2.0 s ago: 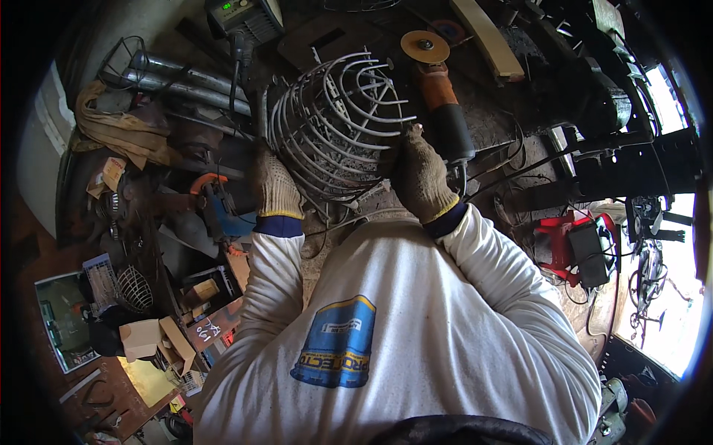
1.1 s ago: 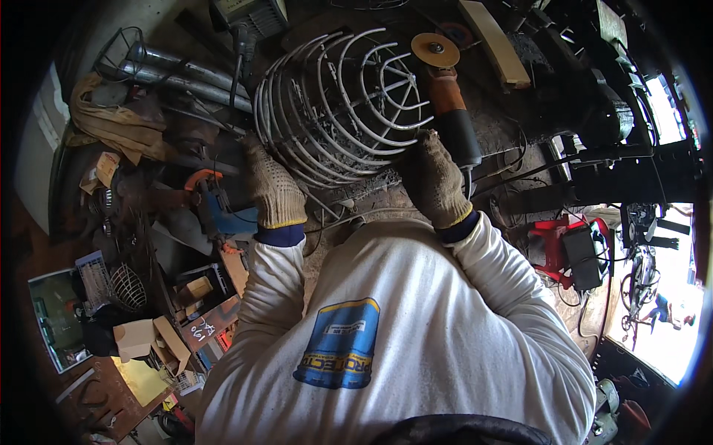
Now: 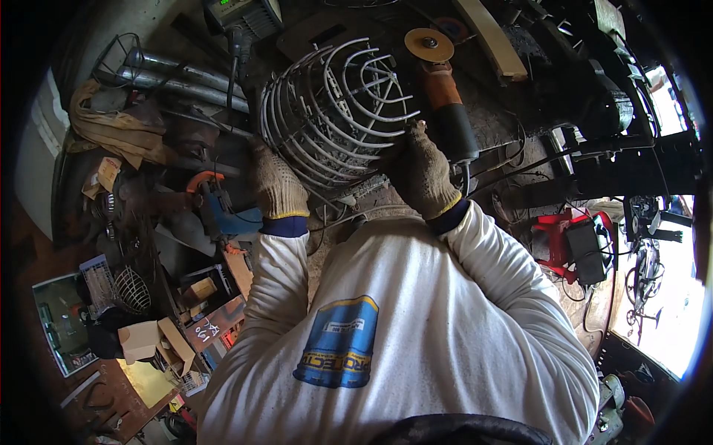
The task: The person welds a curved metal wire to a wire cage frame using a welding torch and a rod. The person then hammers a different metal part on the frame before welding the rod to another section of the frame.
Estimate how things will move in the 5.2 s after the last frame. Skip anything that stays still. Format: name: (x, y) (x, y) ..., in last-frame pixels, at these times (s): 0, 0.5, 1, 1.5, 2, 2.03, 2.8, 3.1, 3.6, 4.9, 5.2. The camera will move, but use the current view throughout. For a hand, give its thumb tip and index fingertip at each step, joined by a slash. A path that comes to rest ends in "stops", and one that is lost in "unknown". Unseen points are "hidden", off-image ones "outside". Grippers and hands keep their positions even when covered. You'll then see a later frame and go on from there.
dome-shaped wire cage frame: (336, 115) (325, 109) (304, 121) (232, 179) (236, 198) (237, 198) (276, 167) (296, 177) (330, 159) (312, 131) (245, 128)
steel hammer with metal handle: (265, 111) (265, 111) (265, 111) (265, 111) (267, 115) (266, 116) (337, 171) (399, 175) (444, 199) (464, 196) (460, 191)
left hand: (250, 137)/(274, 130) (223, 122)/(240, 113) (210, 120)/(233, 114) (179, 218)/(195, 203) (191, 243)/(200, 228) (193, 242)/(201, 226) (212, 203)/(231, 188) (225, 203)/(247, 181) (243, 168)/(265, 156) (250, 196)/(277, 159) (199, 204)/(210, 161)
right hand: (405, 129)/(385, 136) (406, 135)/(378, 133) (403, 165)/(394, 150) (343, 172)/(336, 156) (266, 133)/(277, 120) (268, 132)/(279, 122) (322, 184)/(326, 140) (359, 190)/(367, 148) (386, 206)/(390, 180) (378, 191)/(388, 157) (422, 204)/(428, 147)

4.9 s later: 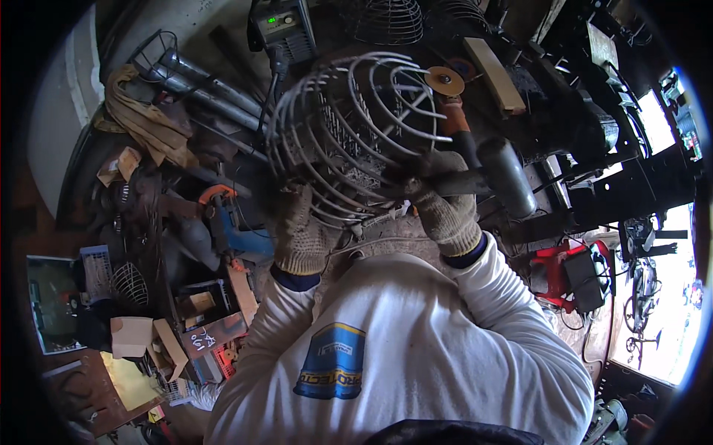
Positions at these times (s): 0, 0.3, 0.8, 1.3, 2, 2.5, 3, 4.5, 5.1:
dome-shaped wire cage frame: (354, 136) (293, 128) (301, 141) (288, 140) (276, 134) (274, 135) (286, 137) (347, 139) (354, 121)
steel hammer with metal handle: (477, 181) (472, 187) (390, 207) (366, 264) (373, 222) (415, 179) (422, 155) (438, 190) (438, 190)
left hand: (290, 186)/(316, 161) (240, 186)/(254, 153) (256, 184)/(256, 156) (240, 194)/(238, 174) (261, 199)/(239, 179) (210, 200)/(223, 167) (228, 176)/(230, 159) (292, 87)/(299, 83) (309, 76)/(309, 75)
right hand: (405, 188)/(416, 159) (439, 202)/(444, 160) (386, 219)/(389, 179) (369, 224)/(366, 195) (379, 233)/(380, 189) (409, 193)/(418, 169) (422, 169)/(427, 148) (411, 120)/(403, 112) (418, 99)/(408, 111)

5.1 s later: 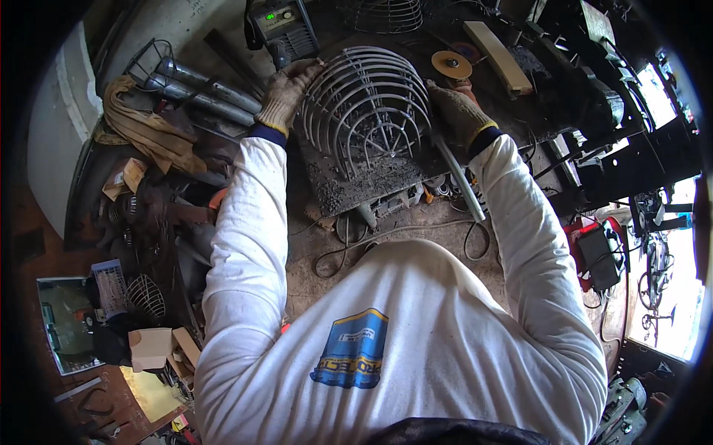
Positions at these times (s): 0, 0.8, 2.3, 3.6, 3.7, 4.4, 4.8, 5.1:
dome-shaped wire cage frame: (365, 109) (378, 103) (377, 93) (377, 93) (373, 93) (373, 84) (360, 95) (356, 92)
thin metal rod: hidden hidden hidden (304, 50) (308, 36) (329, 19) (250, 75) (238, 109)
left hand: (316, 67)/(315, 66) (343, 68)/(341, 65) (353, 157)/(329, 146) (319, 85)/(320, 88) (314, 60)/(310, 62) (326, 41)/(330, 42) (290, 107)/(297, 102) (297, 125)/(306, 118)
right hand: (429, 83)/(419, 95) (428, 89)/(424, 93) (451, 143)/(452, 133) (416, 142)/(410, 140) (408, 130)/(397, 133) (425, 116)/(413, 112) (426, 129)/(419, 120) (399, 133)/(384, 124)

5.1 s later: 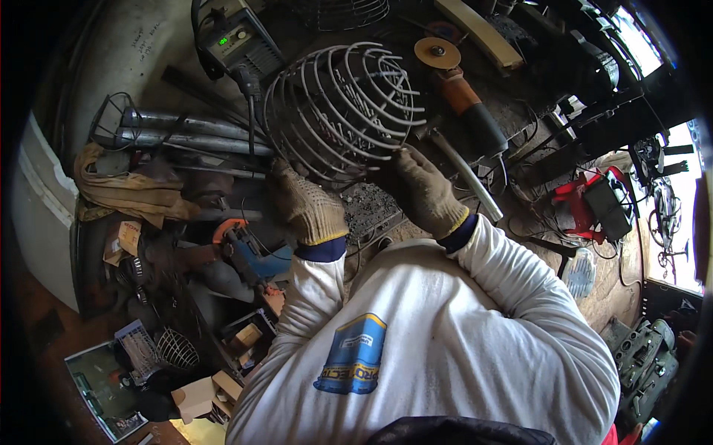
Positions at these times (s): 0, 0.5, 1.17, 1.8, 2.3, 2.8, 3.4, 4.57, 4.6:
dome-shaped wire cage frame: (342, 111) (366, 114) (360, 106) (361, 107) (360, 116) stops
thin metal rod: (217, 159) (262, 131) (298, 121) (320, 108) (317, 153) (325, 145) (341, 123) stops
left hand: (286, 160)/(292, 148) (329, 169)/(331, 153) (354, 175)/(363, 167) (304, 200)/(305, 188) (283, 236)/(277, 213) (280, 236)/(280, 206) (272, 219)/(291, 157) (285, 204)/(280, 174) (286, 198)/(280, 174)
right hand: (400, 150)/(380, 140) (423, 111)/(405, 103) (405, 88)/(397, 88) (413, 90)/(404, 85) (417, 110)/(414, 99) (414, 120)/(413, 107) (410, 121)/(410, 108) (562, 125)/(573, 109) (558, 127)/(567, 111)

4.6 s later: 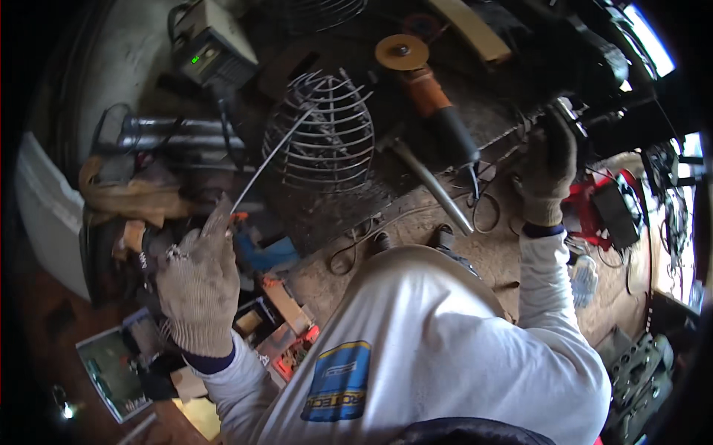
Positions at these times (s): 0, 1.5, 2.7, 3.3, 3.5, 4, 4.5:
thin metal rod: (269, 159) (251, 176) (257, 168) stops
welding torch (electrode holder with electrode): hidden (600, 130) (632, 124) (478, 182) (436, 194) (411, 187) (404, 184)
left hand: (219, 237)/(214, 216) (215, 252)/(208, 231) (221, 240)/(217, 213) (217, 234)/(213, 209) (215, 239)/(212, 213) (216, 238)/(215, 214) (218, 242)/(210, 223)
right hand: (536, 132)/(548, 111) (589, 115)/(615, 123) (631, 119)/(636, 112) (475, 213)/(480, 177) (451, 229)/(448, 177) (439, 217)/(431, 171) (433, 213)/(425, 167)

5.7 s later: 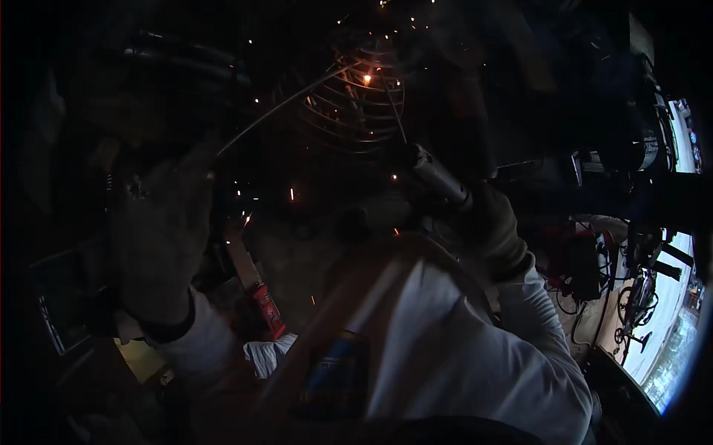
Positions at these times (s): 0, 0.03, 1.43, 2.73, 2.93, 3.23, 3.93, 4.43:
thin metal rod: (281, 105) (281, 104) (243, 133) (271, 109) (236, 136) (280, 104) stops
welding torch (electrode holder with electrode): (437, 178) (433, 177) (426, 176) (425, 170) (434, 170) (449, 172) (456, 175) (435, 171)
left hand: (190, 188)/(192, 155) (186, 188)/(189, 156) (200, 174)/(212, 137) (204, 172)/(211, 140) (201, 176)/(205, 144) (204, 173)/(210, 143) (194, 180)/(201, 145) (204, 181)/(208, 151)
right hand: (441, 216)/(460, 171) (439, 217)/(459, 171) (432, 207)/(442, 173) (437, 208)/(436, 166) (439, 208)/(442, 170) (452, 218)/(462, 167) (455, 219)/(466, 175) (442, 216)/(450, 169)

